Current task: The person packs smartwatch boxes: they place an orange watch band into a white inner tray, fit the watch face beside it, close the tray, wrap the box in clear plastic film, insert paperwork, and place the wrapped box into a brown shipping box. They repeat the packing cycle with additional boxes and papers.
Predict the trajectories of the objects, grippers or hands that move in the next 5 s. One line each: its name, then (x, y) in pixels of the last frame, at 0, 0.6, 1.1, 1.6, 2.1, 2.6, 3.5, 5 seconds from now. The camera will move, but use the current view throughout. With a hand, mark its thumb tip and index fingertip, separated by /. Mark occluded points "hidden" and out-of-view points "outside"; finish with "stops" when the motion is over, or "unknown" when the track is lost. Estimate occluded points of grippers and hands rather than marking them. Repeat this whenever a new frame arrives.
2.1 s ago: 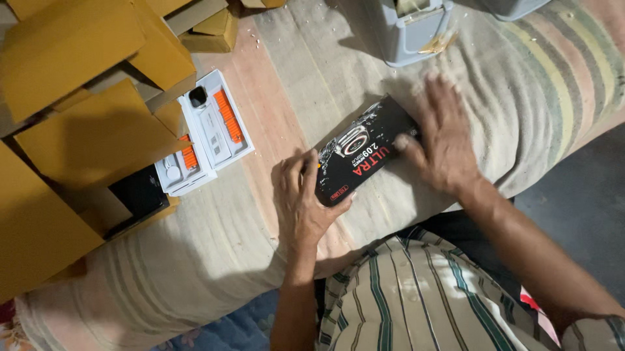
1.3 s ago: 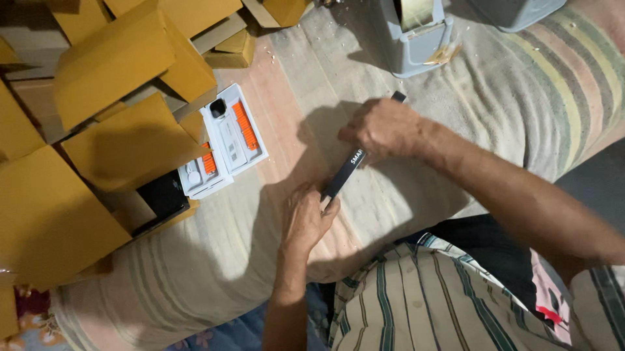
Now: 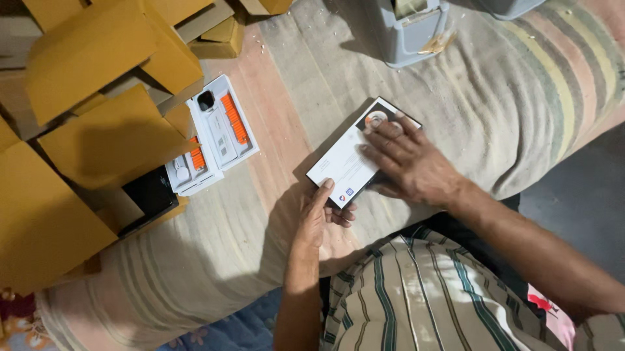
black ULTRA smartwatch box: (361, 152) (362, 114) (364, 122) (355, 126) (355, 126) (355, 126) (364, 119) (365, 133)
strip of clear tape: hidden hidden hidden hidden (414, 59) (426, 56) (377, 149) (371, 145)
left hand: (327, 185)/(341, 190) (365, 172)/(340, 139) (345, 124)/(346, 115) (400, 69)/(413, 49) (377, 48)/(402, 42) (418, 34)/(417, 40) (368, 138)/(367, 130) (347, 166)/(353, 122)
right hand: (374, 193)/(364, 146) (378, 115)/(366, 119) (456, 13)/outside (416, 3)/outside (426, 54)/(456, 26) (429, 62)/(437, 56) (387, 156)/(402, 141) (372, 157)/(396, 129)

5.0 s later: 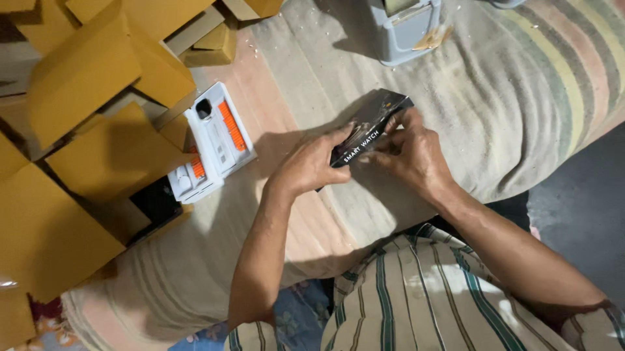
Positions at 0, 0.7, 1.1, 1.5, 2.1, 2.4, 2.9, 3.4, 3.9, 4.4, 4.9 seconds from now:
black ULTRA smartwatch box: (363, 135) (350, 118) (345, 121) (346, 121) (346, 129) (349, 134) (348, 137) (360, 130) (347, 130) (361, 136) (358, 138)
left hand: (343, 172)/(348, 125) (338, 126)/(320, 130) (335, 130)/(321, 131) (336, 132)/(320, 136) (331, 154)/(320, 147) (335, 150)/(325, 145) (337, 151)/(320, 156) (336, 157)/(324, 152) (306, 145)/(302, 128) (294, 144)/(300, 140) (294, 145)/(299, 147)
right hand: (369, 160)/(393, 131) (367, 117)/(392, 97) (346, 123)/(345, 100) (352, 126)/(350, 103) (326, 151)/(353, 108) (344, 116)/(352, 106) (345, 109)/(352, 105) (334, 121)/(336, 104) (362, 73)/(380, 90) (304, 157)/(312, 111) (325, 144)/(342, 92)

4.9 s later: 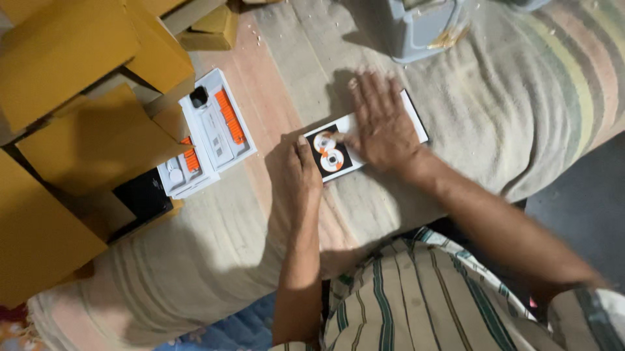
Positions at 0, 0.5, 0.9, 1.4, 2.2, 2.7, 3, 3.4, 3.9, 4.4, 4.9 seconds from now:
black ULTRA smartwatch box: (364, 135) (366, 135) (369, 146) (370, 127) (374, 136) (375, 166) (388, 180) (364, 131) (363, 137) (359, 125) (361, 127)
left hand: (301, 138)/(303, 141) (318, 132)/(309, 131) (318, 154)/(307, 149) (317, 201)/(282, 162) (315, 190)/(294, 171) (323, 136)/(325, 142) (343, 143)/(331, 138) (351, 134)/(336, 107) (335, 155)/(312, 118) (336, 166)/(313, 116) (329, 141)/(314, 119)
right hand: (334, 139)/(353, 85) (337, 189)/(342, 132) (383, 205)/(397, 149) (383, 181)/(392, 125) (392, 164)/(375, 97) (403, 207)/(400, 133) (388, 181)/(407, 160) (357, 136)/(375, 91) (322, 109)/(328, 67) (341, 150)/(337, 110) (354, 177)/(352, 131)

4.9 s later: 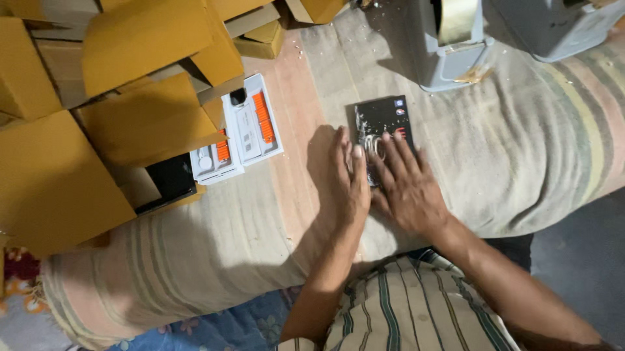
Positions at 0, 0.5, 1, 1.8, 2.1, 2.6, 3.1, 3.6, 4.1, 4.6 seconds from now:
black ULTRA smartwatch box: (385, 144) (408, 157) (491, 112) hidden hidden hidden hidden hidden hidden hidden
white inner tray: (252, 120) (252, 120) (252, 120) (252, 120) (252, 120) (249, 120) (368, 142) (392, 140) (393, 115) (428, 65)
smartwatch face: (237, 97) (237, 97) (237, 97) (237, 97) (237, 97) (237, 97) (335, 123) (358, 122) (367, 104) (377, 86)
orange watch band: (264, 117) (264, 117) (264, 117) (264, 117) (264, 117) (264, 117) (375, 134) (401, 133) (389, 125) (376, 116)
white paper leaflet: (247, 132) (247, 132) (247, 132) (247, 132) (247, 132) (247, 132) (360, 150) (389, 158) (394, 134) (400, 106)
left hand: (355, 152)/(342, 131) (403, 124)/(397, 137) (434, 159)/(420, 142) (484, 158)/(465, 137) (478, 165)/(459, 142) (292, 147)/(273, 139) (424, 163)/(411, 162) (385, 186)/(372, 162) (363, 183)/(360, 165) (332, 200)/(329, 184)
right hand: (371, 191)/(376, 147) (399, 237)/(433, 177) (478, 195)/(526, 119) unknown

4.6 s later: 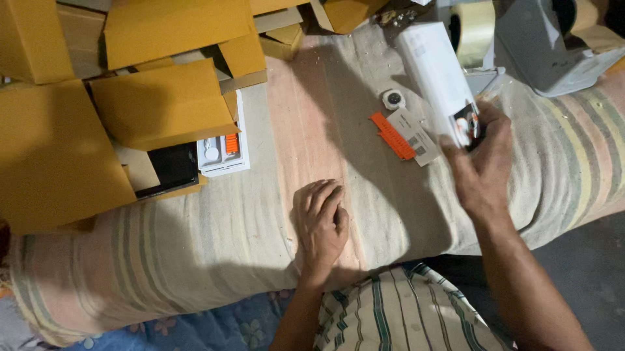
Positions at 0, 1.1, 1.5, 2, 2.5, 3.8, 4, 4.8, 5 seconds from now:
white inner tray: (444, 86) (341, 158) (340, 157) (342, 160) (346, 157) (339, 157) stops
smartwatch face: (394, 99) (395, 126) (395, 135) (397, 157) (400, 156) (360, 146) (358, 146) (360, 158) (363, 162)
left hand: (339, 204)/(337, 188) (358, 204)/(326, 182) (352, 202)/(328, 184) (350, 201)/(330, 184) (346, 199)/(332, 180) (325, 126)/(378, 126) (324, 130)/(374, 131) (318, 128)/(373, 90) (317, 131)/(378, 95)
right hand: (443, 146)/(475, 116) (377, 104)/(387, 76) (414, 119)/(389, 120) (444, 133)/(387, 139) (451, 132)/(389, 137) (483, 131)/(411, 116) (479, 130)/(410, 117) (420, 147)/(414, 126) (375, 182)/(387, 145)

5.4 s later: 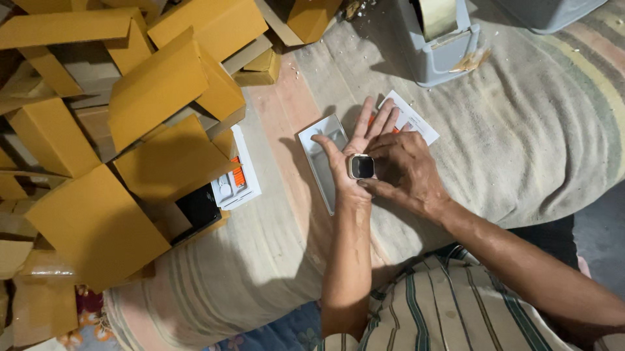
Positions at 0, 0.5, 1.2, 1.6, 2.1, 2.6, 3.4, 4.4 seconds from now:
smartwatch face: (361, 167) (332, 167) (310, 144) (310, 137) stops
left hand: (308, 137)/(373, 98) (317, 156)/(329, 143) (317, 143)/(315, 133) (313, 142)/(314, 127) (312, 149)/(306, 130) (314, 144)/(298, 127) (435, 86)/(443, 76) (428, 96)/(446, 74)
right hand: (366, 186)/(372, 154) (406, 147)/(395, 139) (404, 158)/(408, 151) (404, 159)/(408, 151) (405, 159)/(408, 153) (411, 153)/(409, 147) (463, 17)/(463, 23) (456, 62)/(472, 47)

